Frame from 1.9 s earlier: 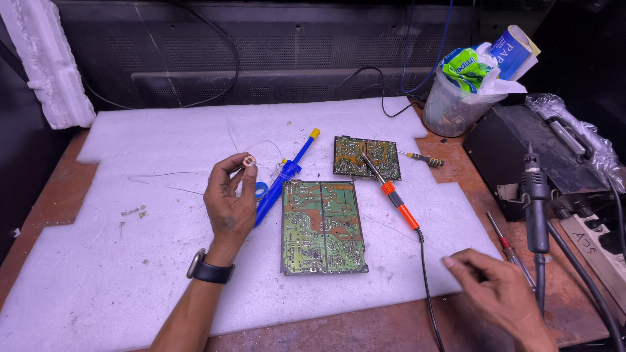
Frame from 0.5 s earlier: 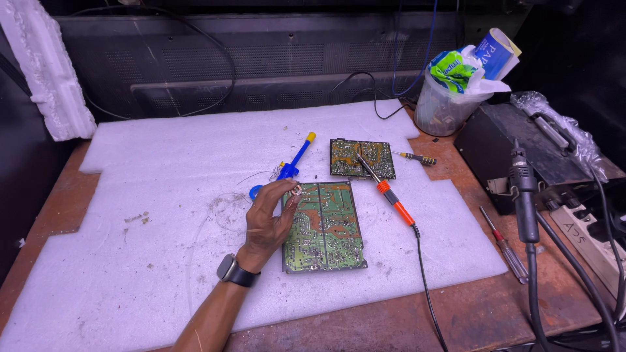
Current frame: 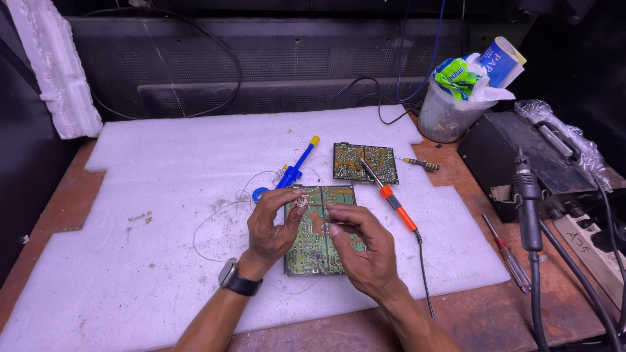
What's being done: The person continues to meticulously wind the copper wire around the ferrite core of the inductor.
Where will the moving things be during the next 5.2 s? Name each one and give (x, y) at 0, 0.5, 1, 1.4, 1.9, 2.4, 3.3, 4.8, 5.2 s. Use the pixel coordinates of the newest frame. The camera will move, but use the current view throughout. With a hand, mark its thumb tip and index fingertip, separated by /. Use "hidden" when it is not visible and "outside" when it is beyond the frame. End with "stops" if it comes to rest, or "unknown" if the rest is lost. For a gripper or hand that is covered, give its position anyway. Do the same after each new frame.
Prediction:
small ferrite ring inductor: (301, 200) (315, 208) (321, 212) (324, 212) (322, 210) (315, 202) (282, 179) (338, 224) (332, 214)
thin copper wire: (235, 203) (272, 223) (287, 224) (283, 238) (285, 221) (319, 214) (323, 216) (298, 228) (337, 227)
left hand: (302, 207)/(296, 196) (315, 212)/(314, 201) (319, 217)/(322, 206) (324, 218)/(327, 208) (322, 216)/(322, 205) (317, 210)/(312, 197) (284, 186)/(280, 175) (334, 231)/(336, 217) (330, 221)/(332, 212)
right hand: (334, 229)/(331, 215) (338, 215)/(336, 210) (336, 215)/(335, 202) (343, 213)/(337, 208) (341, 212)/(332, 209) (324, 223)/(323, 212) (332, 269)/(345, 276) (355, 229)/(352, 224) (357, 233)/(355, 220)

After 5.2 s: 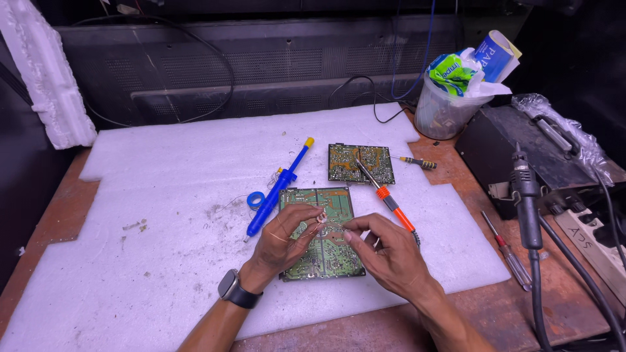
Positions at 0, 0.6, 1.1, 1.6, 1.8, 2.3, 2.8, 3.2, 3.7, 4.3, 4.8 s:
small ferrite ring inductor: (322, 217) (319, 212) (317, 209) (292, 193) (262, 177) (261, 178) (311, 216) (315, 216) (322, 220) (322, 217) (317, 208)
thin copper wire: (328, 230) (325, 237) (322, 216) (317, 236) (311, 225) (359, 228) (265, 229) (273, 232) (336, 224) (328, 224) (321, 220)
left hand: (321, 224)/(322, 215) (321, 220)/(317, 207) (319, 217)/(317, 204) (294, 200)/(291, 188) (264, 184)/(260, 173) (263, 187)/(259, 171) (308, 221)/(308, 207) (313, 223)/(314, 210) (321, 225)/(324, 214) (322, 222)/(325, 210) (318, 218)/(316, 202)
right hand: (348, 237)/(345, 222) (333, 253)/(329, 248) (331, 222)/(330, 226) (327, 265)/(338, 270) (343, 301)/(365, 307) (454, 279)/(459, 295) (371, 260)/(367, 252) (343, 236)/(340, 226) (335, 222)/(332, 212) (329, 223)/(326, 210) (323, 224)/(327, 221)

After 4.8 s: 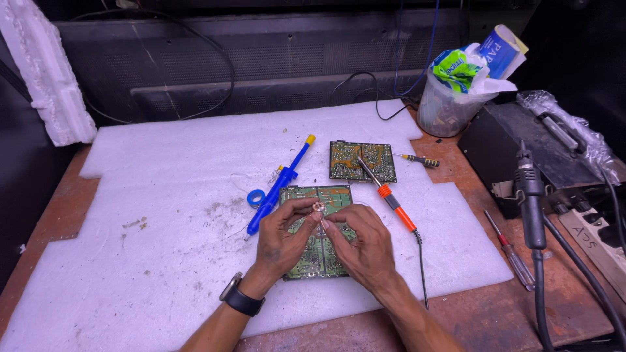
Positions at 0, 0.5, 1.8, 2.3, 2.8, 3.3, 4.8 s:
small ferrite ring inductor: (319, 207) (324, 212) (241, 165) (221, 164) (275, 182) (319, 216) (315, 235)
thin copper wire: (323, 219) (331, 229) (299, 224) (331, 218) (273, 168) (270, 222) (329, 240)
left hand: (320, 217)/(318, 201) (325, 220)/(324, 207) (244, 174)/(237, 161) (226, 170)/(219, 157) (275, 191)/(273, 176) (315, 221)/(317, 208) (325, 238)/(324, 234)
right hand: (325, 223)/(329, 220) (330, 239)/(334, 244) (376, 317)/(391, 331) (456, 281)/(468, 295) (481, 294)/(477, 270) (426, 257)/(424, 248) (335, 239)/(331, 239)

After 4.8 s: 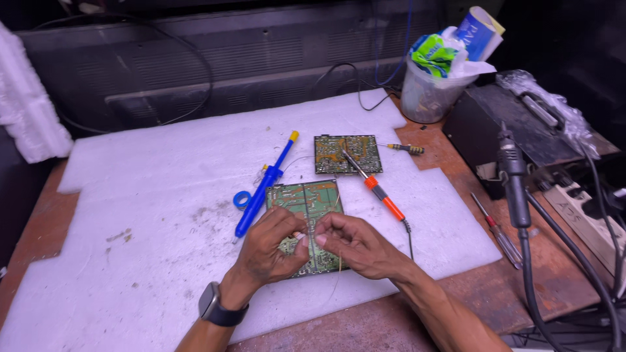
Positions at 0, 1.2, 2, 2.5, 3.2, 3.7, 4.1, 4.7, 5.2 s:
small ferrite ring inductor: (298, 236) (298, 229) (293, 227) (292, 226) (293, 224) (285, 207) (278, 202) (286, 208) (287, 205)
thin copper wire: (313, 240) (314, 229) (310, 231) (309, 229) (317, 216) (309, 203) (240, 159) (289, 182) (297, 196)
left hand: (308, 237)/(307, 234) (308, 231)/(308, 224) (305, 230)/(304, 226) (304, 228)/(304, 224) (303, 224)/(305, 222) (286, 202)/(289, 192) (271, 194)/(278, 189) (275, 196)/(283, 194) (291, 210)/(295, 193)
right hand: (319, 238)/(315, 238) (320, 226)/(322, 227) (313, 234)/(317, 235) (317, 229)/(317, 229) (325, 210)/(329, 211) (331, 204)/(328, 201) (341, 203)/(326, 184) (283, 234)/(293, 217) (299, 205)/(300, 204)

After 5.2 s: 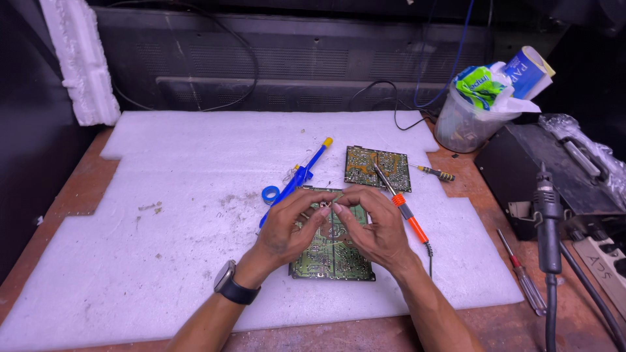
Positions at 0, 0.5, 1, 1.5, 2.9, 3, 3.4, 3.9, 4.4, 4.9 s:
small ferrite ring inductor: (324, 204) (305, 206) (306, 198) (304, 198) (299, 194) (297, 192) (315, 227) hidden hidden hidden
thin copper wire: (335, 198) (324, 198) (325, 188) (322, 190) (314, 194) (313, 193) (336, 186) (364, 204) (383, 186) (336, 123)
left hand: (327, 210)/(334, 194) (315, 206)/(318, 202) (310, 198)/(315, 193) (313, 197)/(317, 194) (306, 192)/(310, 190) (306, 191)/(308, 188) (328, 229)/(330, 230) (405, 342)/(378, 319) outside/(403, 337) (315, 192)/(315, 213)
right hand: (336, 206)/(337, 205) (328, 198)/(329, 197) (320, 201)/(318, 201) (325, 191)/(322, 194) (306, 205)/(308, 205) (313, 202)/(315, 200) (345, 175)/(343, 174) (380, 161)/(380, 165) (390, 159)/(391, 163) (386, 162)/(384, 164)

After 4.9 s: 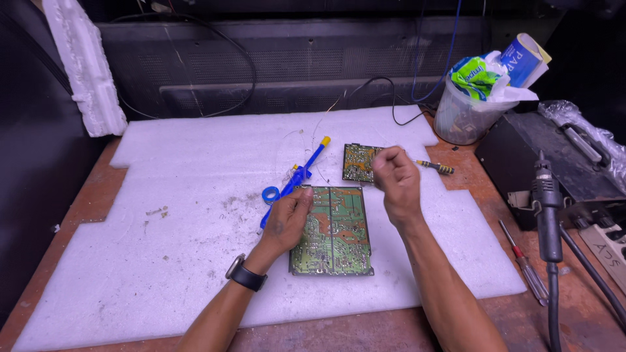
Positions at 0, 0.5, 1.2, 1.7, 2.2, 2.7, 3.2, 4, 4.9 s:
small ferrite ring inductor: hidden hidden hidden (308, 147) (326, 149) (335, 137) (322, 148) (311, 153) (302, 154)
thin copper wire: (328, 122) (292, 114) (237, 102) (274, 125) (256, 155) (267, 154) (246, 171) (238, 178) (233, 178)
left hand: (311, 191)/(313, 211) (302, 210)/(291, 225) (225, 148)/(231, 128) (315, 150)/(314, 140) (316, 149)/(322, 133) (318, 154)/(325, 152) (328, 158)/(319, 133) (319, 156)/(318, 147) (308, 149)/(310, 148)
right hand: (377, 158)/(376, 160) (288, 171)/(284, 173) (271, 213)/(264, 174) (360, 131)/(363, 123) (326, 150)/(316, 138) (340, 140)/(333, 127) (330, 149)/(324, 121) (331, 153)/(331, 154) (323, 158)/(318, 156)

